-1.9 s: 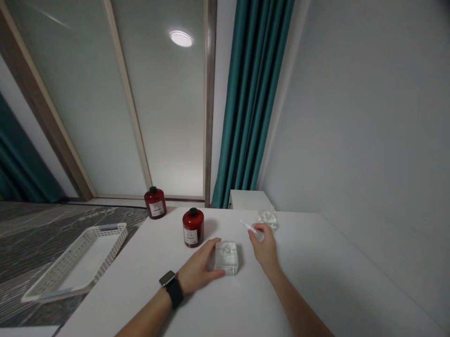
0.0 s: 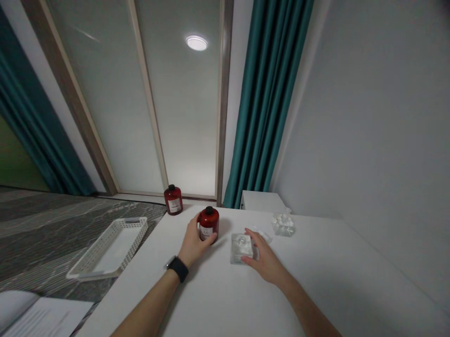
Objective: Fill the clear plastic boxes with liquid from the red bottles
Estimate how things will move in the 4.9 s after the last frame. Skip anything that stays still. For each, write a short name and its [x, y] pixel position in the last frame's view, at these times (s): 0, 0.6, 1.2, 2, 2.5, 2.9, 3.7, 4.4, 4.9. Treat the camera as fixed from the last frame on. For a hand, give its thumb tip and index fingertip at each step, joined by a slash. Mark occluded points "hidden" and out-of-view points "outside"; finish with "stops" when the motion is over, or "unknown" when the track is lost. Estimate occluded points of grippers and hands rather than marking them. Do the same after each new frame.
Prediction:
red bottle with white label: [208, 225] [214, 229] stops
black bottle cap: [210, 210] [223, 220] [226, 227] [229, 227] [230, 232] [225, 226] [227, 224] stops
left hand: [213, 232]/[203, 212] [211, 242]/[212, 219] [218, 250]/[216, 223] [214, 238]/[211, 217] [217, 243]/[216, 221] [216, 240]/[213, 218] unknown
right hand: [244, 257]/[244, 231] [246, 233]/[240, 229] [221, 226]/[224, 227] [220, 227]/[227, 233] [222, 233]/[229, 239] [225, 233]/[227, 229] [229, 230]/[221, 226] [231, 229]/[223, 219] [229, 228]/[223, 224]

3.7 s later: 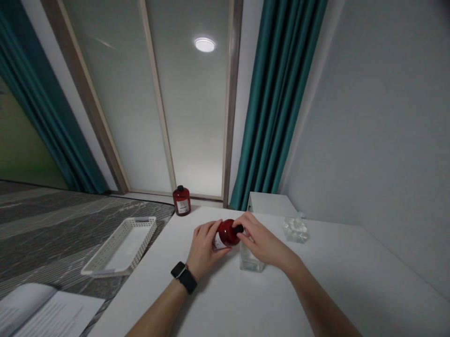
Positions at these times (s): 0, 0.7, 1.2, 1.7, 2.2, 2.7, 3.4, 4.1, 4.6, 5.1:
black bottle cap: [238, 228] [240, 228] [240, 227] [241, 227] [240, 228] [269, 231] [298, 257] stops
right hand: [240, 234]/[232, 230] [242, 233]/[234, 222] [241, 232]/[234, 228] [240, 233]/[233, 222] [245, 234]/[236, 234] [268, 234]/[261, 230] [298, 262]/[292, 248] [291, 265]/[283, 250] [254, 265]/[259, 230] [255, 268]/[259, 242]

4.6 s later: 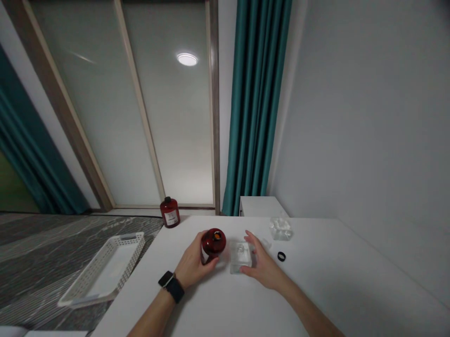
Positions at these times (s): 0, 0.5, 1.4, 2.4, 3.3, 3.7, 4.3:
clear square plastic container: [240, 257] [244, 258] [247, 259] [252, 260] [256, 262] [257, 261] [260, 262]
red bottle with white label: [212, 245] [213, 248] [219, 251] [224, 259] [226, 261] [227, 261] [229, 262]
left hand: [214, 257]/[212, 232] [215, 260]/[212, 231] [225, 266]/[220, 236] [226, 278]/[226, 242] [228, 278]/[228, 243] [229, 279]/[228, 243] [232, 282]/[230, 245]
right hand: [243, 268]/[246, 233] [244, 271]/[246, 245] [242, 270]/[245, 244] [249, 274]/[254, 236] [251, 275]/[252, 238] [250, 275]/[251, 237] [256, 276]/[252, 237]

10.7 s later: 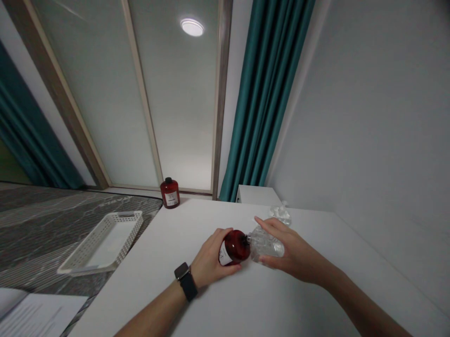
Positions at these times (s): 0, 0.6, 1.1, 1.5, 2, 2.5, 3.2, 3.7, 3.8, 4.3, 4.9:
clear square plastic container: [266, 244] [266, 245] [264, 244] [264, 243] [262, 242] [260, 239] [259, 238] [256, 250] stops
red bottle with white label: [234, 248] [235, 247] [234, 248] [234, 247] [232, 247] [232, 247] [228, 246] [217, 243] [215, 242] [218, 247] [218, 238]
left hand: [238, 266]/[235, 231] [237, 266]/[235, 231] [239, 266]/[235, 231] [238, 267]/[236, 231] [240, 267]/[235, 231] [240, 270]/[235, 232] [236, 259]/[228, 226] [215, 243]/[219, 220] [210, 243]/[220, 222] [216, 248]/[222, 221] [229, 248]/[217, 218]
right hand: [261, 256]/[252, 218] [260, 255]/[251, 217] [259, 254]/[251, 216] [260, 254]/[251, 217] [258, 252]/[248, 215] [256, 250]/[247, 214] [257, 246]/[257, 216] [256, 255]/[260, 235] [256, 254]/[260, 236] [263, 252]/[264, 231] [239, 218]/[226, 201]

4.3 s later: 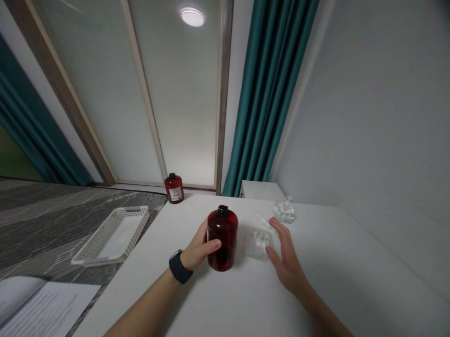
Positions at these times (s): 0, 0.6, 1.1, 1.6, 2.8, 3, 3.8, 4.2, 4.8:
clear square plastic container: [258, 244] [258, 244] [258, 244] [259, 239] [242, 205] [240, 205] [243, 211] stops
red bottle with white label: [222, 240] [222, 231] [228, 236] [233, 240] [242, 248] stops
left hand: [221, 241]/[226, 215] [234, 240]/[221, 212] [236, 239]/[225, 213] [238, 251]/[230, 218] [236, 203]/[237, 198] [236, 205]/[236, 198] [237, 216]/[236, 198] [236, 220]/[235, 199] [237, 222]/[235, 198]
right hand: [267, 245]/[268, 224] [243, 212]/[230, 195] [280, 230]/[271, 221] [259, 250]/[263, 226] [242, 217]/[245, 192] [249, 205]/[245, 194] [250, 216]/[250, 201] [251, 220]/[252, 203] [251, 223]/[252, 203]

